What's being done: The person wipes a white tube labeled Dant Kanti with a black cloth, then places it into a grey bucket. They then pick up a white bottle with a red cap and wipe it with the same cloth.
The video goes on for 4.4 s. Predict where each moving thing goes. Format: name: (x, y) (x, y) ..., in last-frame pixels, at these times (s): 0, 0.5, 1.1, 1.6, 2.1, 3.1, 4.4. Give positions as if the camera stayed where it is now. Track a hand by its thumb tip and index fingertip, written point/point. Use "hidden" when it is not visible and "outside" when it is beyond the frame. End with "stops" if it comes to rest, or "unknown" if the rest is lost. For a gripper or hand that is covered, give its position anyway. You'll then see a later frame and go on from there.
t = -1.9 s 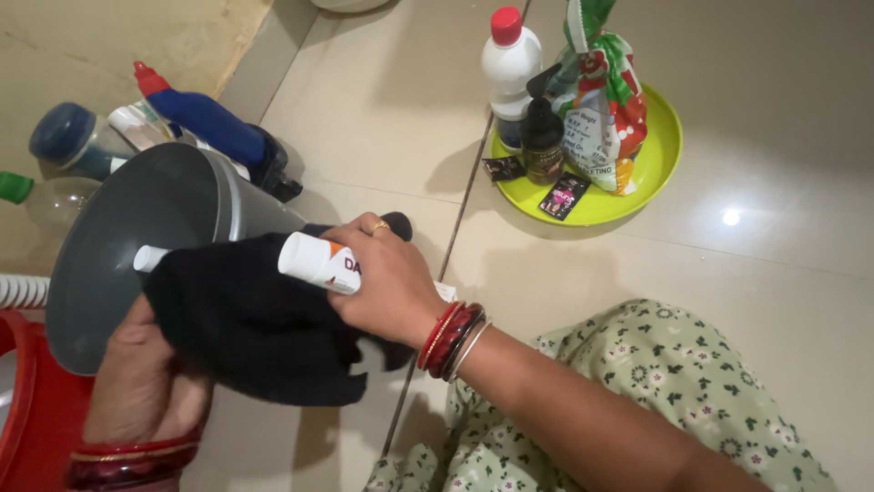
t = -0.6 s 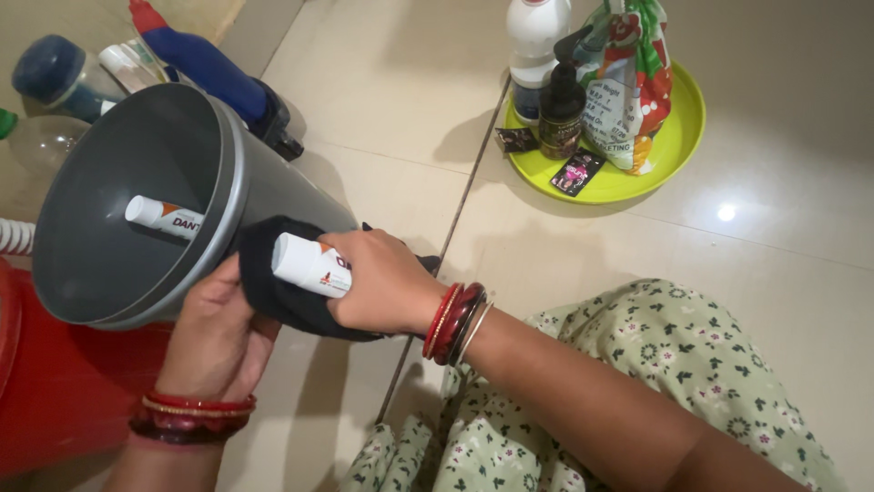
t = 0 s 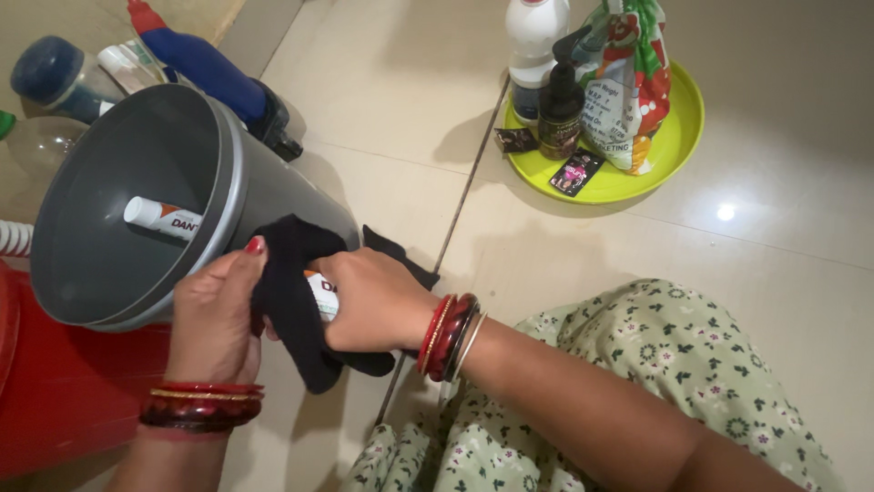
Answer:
white Dant Kanti toothpaste tube: (330, 299) (400, 295) (376, 324) (397, 277) (392, 293) (344, 258) (335, 293)
black cloth: (300, 307) (328, 316) (345, 324) (322, 333) (335, 313) (326, 315) (388, 314)
left hand: (255, 247)/(281, 263) (296, 270)/(295, 285) (297, 269)/(287, 294) (286, 267)/(283, 287) (296, 264)/(287, 293) (259, 258)/(247, 268) (287, 245)/(280, 265)
right hand: (332, 323)/(309, 285) (349, 315)/(337, 292) (348, 349)/(336, 335) (343, 296)/(335, 285) (350, 310)/(345, 301) (339, 286)/(333, 257) (334, 331)/(331, 310)

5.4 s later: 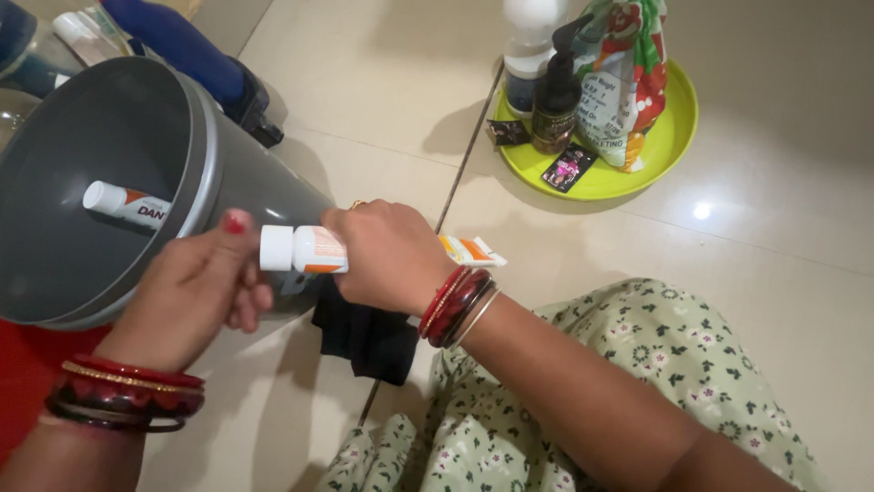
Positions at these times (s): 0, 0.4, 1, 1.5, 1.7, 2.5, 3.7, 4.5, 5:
white Dant Kanti toothpaste tube: (376, 250) (383, 253) (336, 261) (328, 267) (331, 265) (335, 254) (361, 257) stops
white toothpaste cap: (276, 249) (200, 246) (225, 283) (223, 311) (225, 313) (208, 251) (262, 257) stops
left hand: (257, 240)/(279, 251) (172, 215)/(225, 236) (276, 253)/(273, 281) (237, 271)/(256, 289) (236, 262)/(259, 278) (160, 230)/(242, 229) (259, 280)/(255, 228) (262, 282)/(272, 234) (251, 266)/(256, 226)
right hand: (351, 268)/(333, 243) (340, 270)/(331, 248) (330, 280)/(319, 260) (315, 302)/(293, 279) (310, 301)/(295, 276) (303, 279)/(294, 250) (338, 280)/(318, 256) (335, 278)/(319, 259) (340, 276)/(313, 250)

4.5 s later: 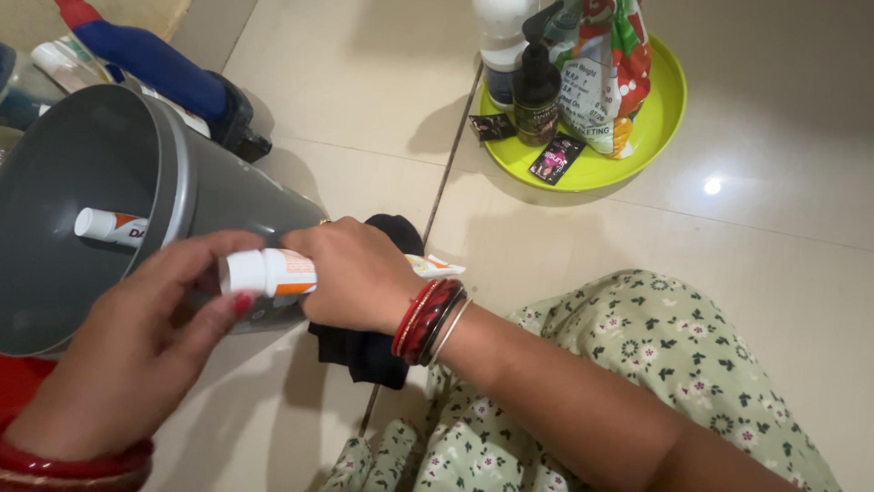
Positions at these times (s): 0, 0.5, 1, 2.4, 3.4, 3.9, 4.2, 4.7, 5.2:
white Dant Kanti toothpaste tube: (341, 271) (340, 267) (343, 270) (379, 276) (445, 227) (447, 273) (454, 277) (454, 266) (455, 252)
black cloth: (366, 339) (366, 339) (366, 339) hidden (379, 289) (372, 242) (415, 262) (419, 225) (429, 236)
white toothpaste cap: (242, 273) (244, 270) (251, 268) hidden (404, 147) (403, 148) (403, 149) (402, 150) hidden
left hand: (240, 299)/(250, 250) (229, 283)/(234, 243) (252, 287)/(265, 240) (304, 176)/(309, 197) (359, 266)/(350, 244) (352, 204)/(349, 201) (395, 201)/(400, 166) (492, 240)/(481, 206) (414, 188)/(417, 173)
right hand: (317, 290)/(299, 271) (321, 287)/(293, 263) (325, 289)/(297, 265) (384, 323)/(368, 297) (435, 188)/(403, 209) (410, 243)/(409, 231) (438, 213)/(409, 222) (476, 170)/(422, 188) (453, 172)/(417, 207)

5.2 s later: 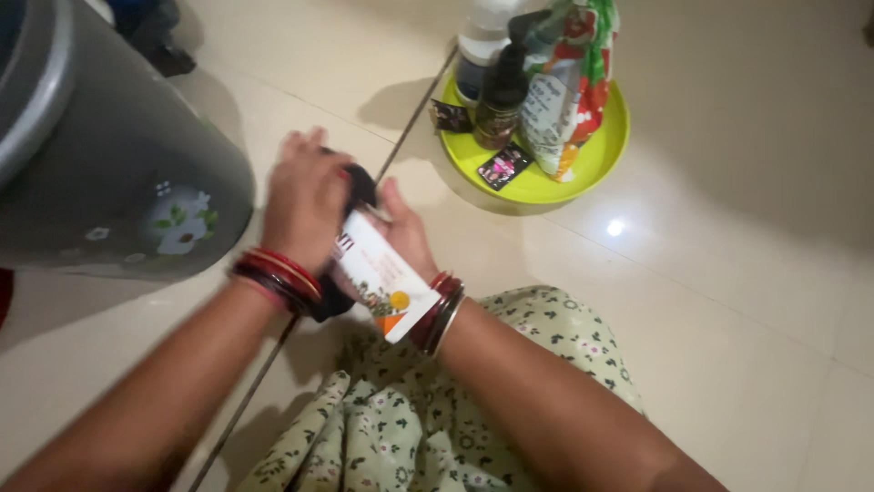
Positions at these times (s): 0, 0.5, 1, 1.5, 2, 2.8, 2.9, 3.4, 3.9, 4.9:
white Dant Kanti toothpaste tube: (369, 260) (390, 278) (316, 274) (296, 276) (292, 272) (348, 206) (344, 209) (319, 271) (369, 201) (336, 181)
black cloth: (344, 232) (316, 231) (265, 264) (243, 256) (233, 266) (301, 246) (299, 250) (269, 274) (309, 228) (274, 273)
white toothpaste cap: hidden hidden hidden hidden (216, 185) (347, 144) (340, 146) (362, 128) (382, 112) (431, 142)
left hand: (338, 175)/(346, 158) (363, 206)/(374, 192) (233, 147)/(238, 179) (226, 157)/(249, 179) (194, 149)/(196, 177) (383, 297)/(378, 234) (378, 306)/(378, 246) (279, 149)/(272, 149) (350, 239)/(332, 258) (238, 216)/(230, 196)
right hand: (387, 169)/(335, 200) (395, 175)/(324, 193) (320, 274)/(256, 230) (284, 231)/(253, 239) (275, 218)/(236, 238) (367, 177)/(343, 211) (366, 184)/(329, 211) (297, 212)/(276, 232) (380, 156)/(338, 167) (309, 211)/(324, 162)

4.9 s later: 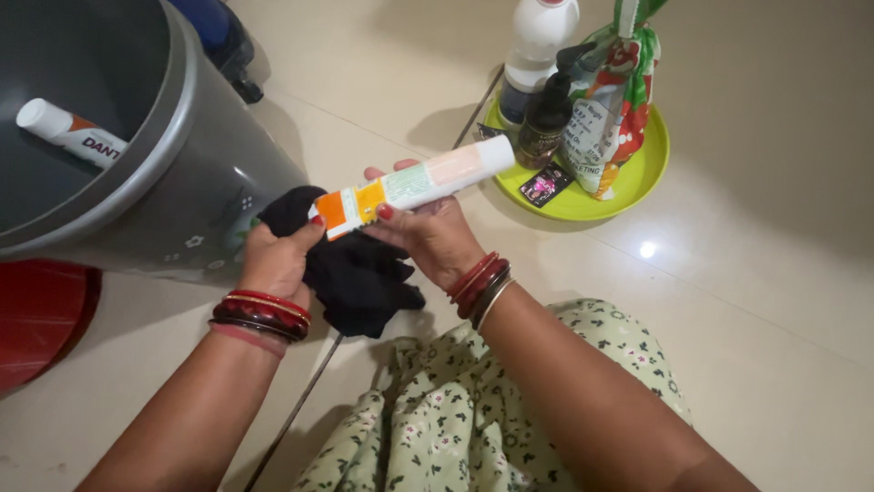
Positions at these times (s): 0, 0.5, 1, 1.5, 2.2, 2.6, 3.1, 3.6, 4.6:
white Dant Kanti toothpaste tube: (410, 187) (398, 200) (401, 186) (386, 197) (359, 225) (379, 209) (366, 230) (372, 219) (391, 228)
black cloth: (348, 271) (337, 282) (339, 284) (371, 282) (318, 243) (406, 268) (325, 251) (319, 230) (388, 267)
white toothpaste cap: (497, 153) (483, 165) (490, 150) (385, 128) (358, 139) (342, 146) (325, 139) (303, 130) (354, 141)
left hand: (322, 218)/(314, 201) (295, 200)/(289, 218) (300, 220)/(291, 232) (372, 230)/(365, 226) (301, 158)/(293, 149) (406, 255)/(418, 236) (300, 164)/(296, 158) (299, 141)/(308, 154) (399, 221)/(419, 199)
right hand: (386, 213)/(398, 171) (375, 225)/(382, 181) (383, 217)/(381, 178) (409, 181)/(381, 173) (371, 207)/(358, 236) (402, 199)/(372, 224) (381, 216)/(359, 236) (384, 226)/(359, 236) (398, 195)/(373, 211)

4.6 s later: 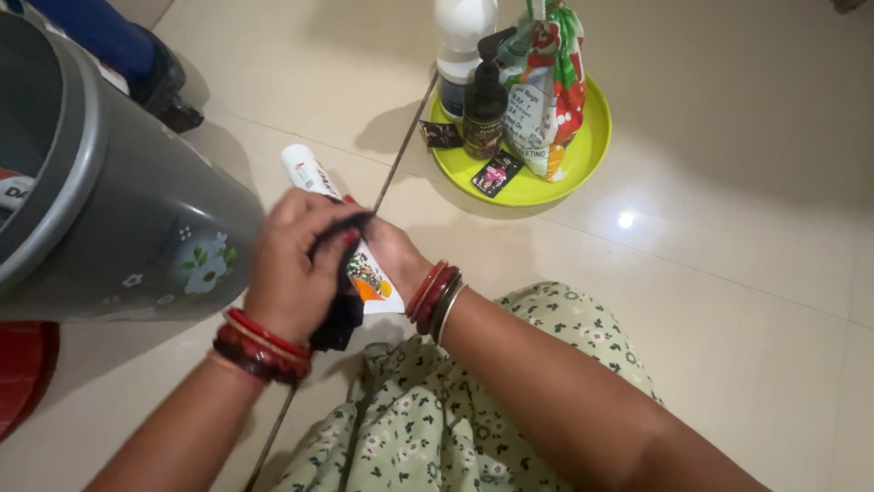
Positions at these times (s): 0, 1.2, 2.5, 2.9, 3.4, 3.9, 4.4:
white Dant Kanti toothpaste tube: (348, 239) (326, 225) (339, 233) (330, 241) (347, 246) (361, 188) (334, 260)
black cloth: (339, 280) (340, 275) (264, 239) (262, 249) (296, 227) (338, 237) (299, 219)
white toothpaste cap: (296, 157) (272, 174) (249, 156) (246, 161) (303, 141) (351, 124) hidden
left hand: (344, 233)/(360, 209) (343, 302)/(373, 272) (242, 174)/(256, 178) (230, 169)/(227, 161) (288, 174)/(270, 127) (374, 293)/(388, 245) (304, 186)/(305, 149)
right hand: (351, 205)/(326, 224) (383, 182)/(308, 213) (336, 199)/(269, 229) (344, 191)/(289, 225) (339, 192)/(303, 201) (377, 181)/(332, 189) (337, 201)/(295, 214)

